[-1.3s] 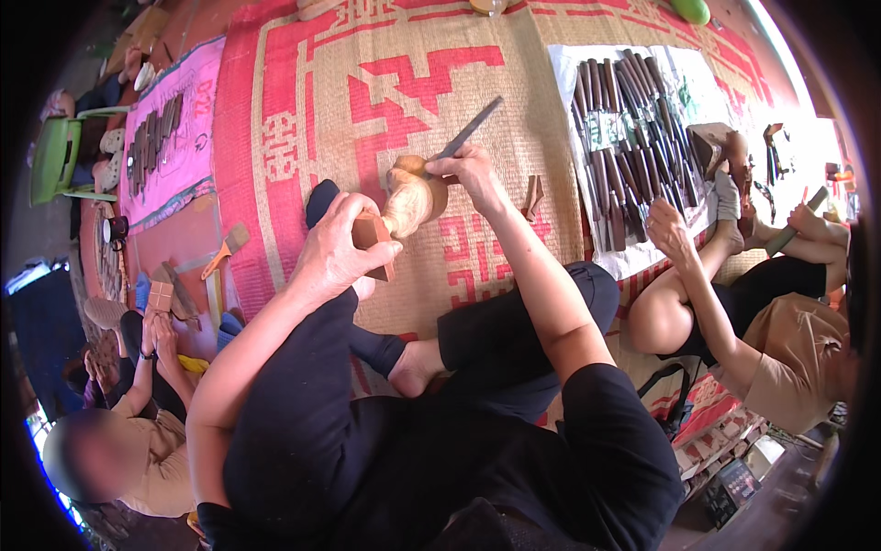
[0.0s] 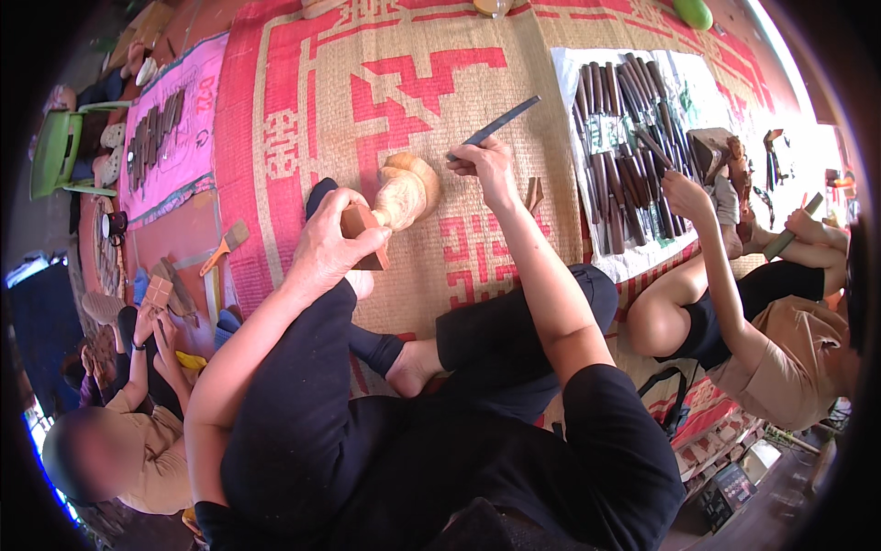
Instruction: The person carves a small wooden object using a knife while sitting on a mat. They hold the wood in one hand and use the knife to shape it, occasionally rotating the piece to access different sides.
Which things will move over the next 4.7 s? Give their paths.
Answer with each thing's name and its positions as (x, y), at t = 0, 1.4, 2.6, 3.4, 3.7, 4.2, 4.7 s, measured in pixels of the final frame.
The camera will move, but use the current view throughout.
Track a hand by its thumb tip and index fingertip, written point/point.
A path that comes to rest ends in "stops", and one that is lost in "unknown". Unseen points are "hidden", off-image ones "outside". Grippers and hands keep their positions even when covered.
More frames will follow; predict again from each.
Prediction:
carved wooden figurine with square base: (394, 208) (389, 204) (400, 219) (407, 224) (406, 218) stops
long dark carving knife: (493, 127) (472, 133) (472, 131) (476, 130) (475, 129) (471, 134) (479, 135)
left hand: (385, 234)/(362, 208) (379, 225)/(358, 204) (377, 224)/(367, 206) (385, 287)/(391, 226) (394, 275)/(390, 234) (405, 273)/(384, 227) (409, 276)/(381, 230)
right hand: (457, 146)/(456, 148) (434, 157)/(431, 158) (443, 156)/(442, 155) (447, 153)/(447, 150) (445, 152)/(447, 149) (435, 166)/(440, 161) (444, 162)/(449, 161)

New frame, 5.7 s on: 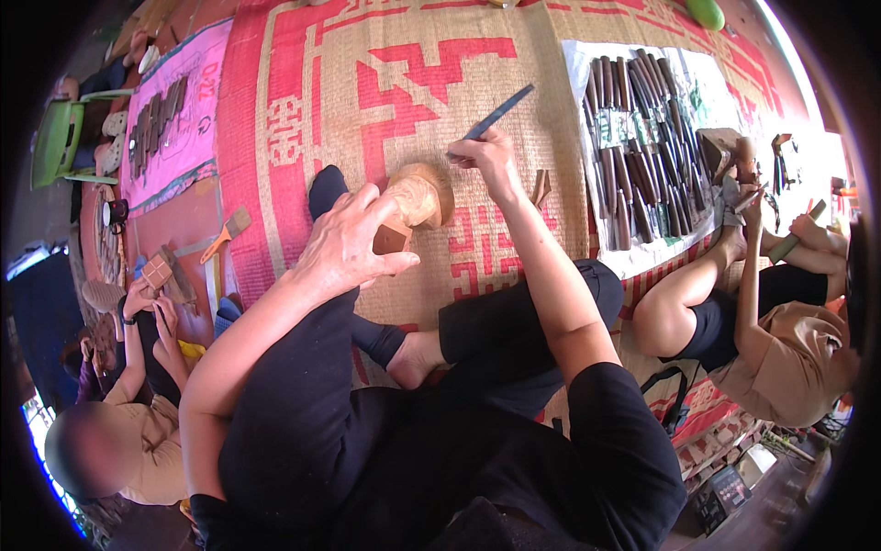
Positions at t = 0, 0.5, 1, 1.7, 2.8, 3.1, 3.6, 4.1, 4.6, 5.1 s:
carved wooden figurine with square base: (410, 205) (412, 213) (414, 210) (413, 212) (410, 208) (408, 206) (404, 201) (405, 200) (400, 193) (393, 187)
long dark carving knife: (491, 120) (489, 124) (468, 123) (479, 123) (472, 120) (490, 119) (498, 115) (482, 117) stops
left hand: (409, 261)/(386, 219) (408, 271)/(391, 227) (406, 269)/(394, 226) (402, 270)/(396, 228) (402, 261)/(387, 220) (403, 261)/(386, 220) (407, 248)/(380, 209) (409, 249)/(383, 210) (401, 233)/(374, 200) (395, 222)/(366, 193)
right hand: (452, 147)/(453, 143) (454, 149)/(455, 147) (430, 154)/(429, 152) (442, 152)/(443, 152) (441, 157)/(442, 153) (453, 150)/(453, 147) (457, 142)/(458, 141) (448, 150)/(450, 149) (443, 146)/(443, 147) (443, 146)/(443, 144)

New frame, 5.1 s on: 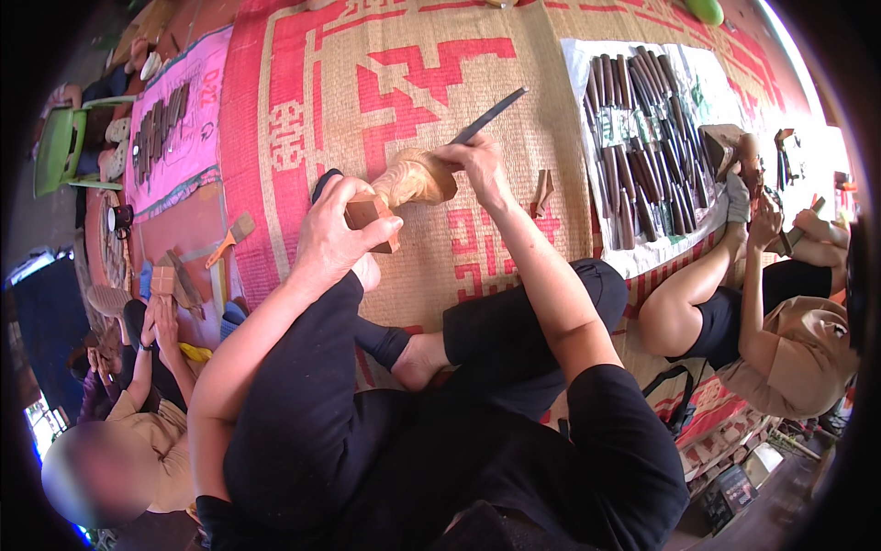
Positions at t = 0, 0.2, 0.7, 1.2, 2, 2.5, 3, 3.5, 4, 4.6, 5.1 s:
carved wooden figurine with square base: (395, 190) (394, 189) (396, 189) (394, 190) (389, 185) (401, 200) (404, 204) (412, 209) (418, 211) stops
long dark carving knife: (483, 121) (493, 118) (475, 126) (478, 124) (499, 119) (500, 109) (482, 114) (470, 114) (475, 117) (506, 106) (491, 108)
left hand: (397, 225)/(368, 197) (394, 222)/(366, 196) (395, 223)/(367, 196) (397, 224)/(369, 197) (380, 212)/(360, 195) (364, 196)/(362, 205) (393, 227)/(380, 218) (409, 258)/(395, 227) (412, 261)/(402, 230) (413, 268)/(406, 236) (411, 272)/(407, 238)
right hand: (444, 148)/(445, 146) (452, 141)/(451, 140) (439, 150)/(439, 147) (441, 149)/(442, 147) (463, 134)/(464, 136) (459, 137)/(464, 135) (446, 152)/(449, 147) (445, 155)/(445, 150) (446, 155)/(449, 149) (469, 137)/(471, 132) (458, 141)/(459, 137)

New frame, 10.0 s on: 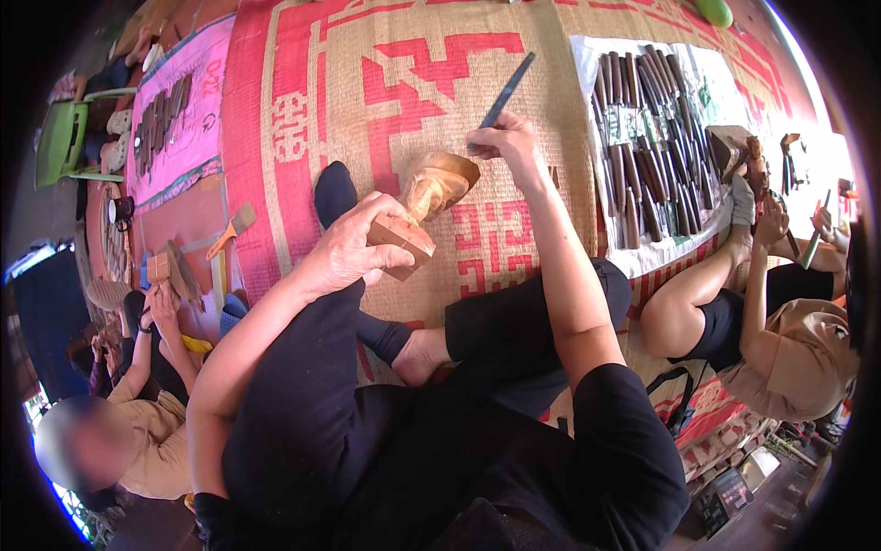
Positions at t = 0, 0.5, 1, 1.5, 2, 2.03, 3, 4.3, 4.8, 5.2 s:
long dark carving knife: (502, 99) (477, 104) (477, 107) (513, 101) (503, 103) (497, 103) (481, 109) (483, 109) (500, 107) (507, 105)
left hand: (414, 258)/(403, 225) (415, 256)/(403, 224) (415, 255)/(403, 222) (414, 254)/(402, 223) (403, 238)/(391, 212) stops

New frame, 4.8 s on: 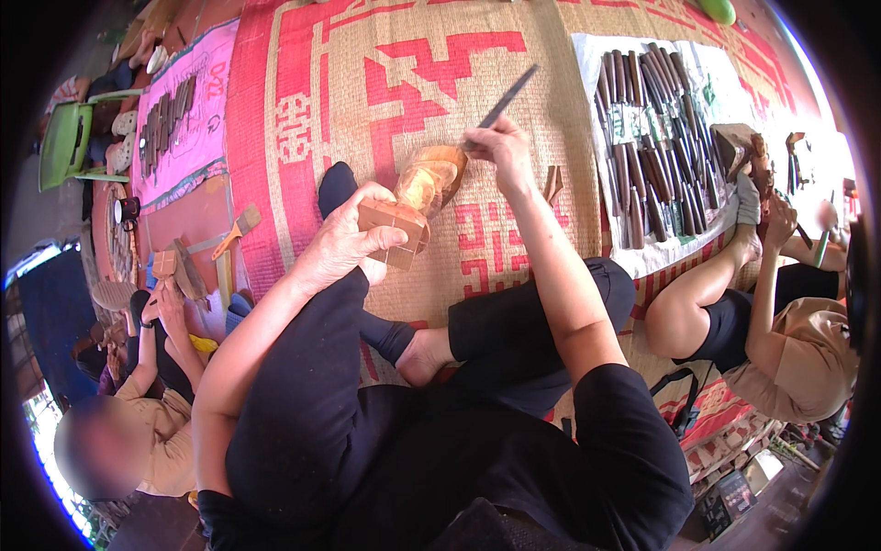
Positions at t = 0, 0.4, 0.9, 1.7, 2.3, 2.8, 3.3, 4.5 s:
long dark carving knife: (501, 106) (508, 104) (525, 113) (501, 121) (506, 121) (512, 114) (524, 112) (514, 113)
right hand: (474, 129)/(477, 131) (476, 128)/(481, 131) (473, 124)/(475, 117) (461, 150)/(465, 152) (471, 141)/(476, 145) (474, 134)/(480, 138) stops

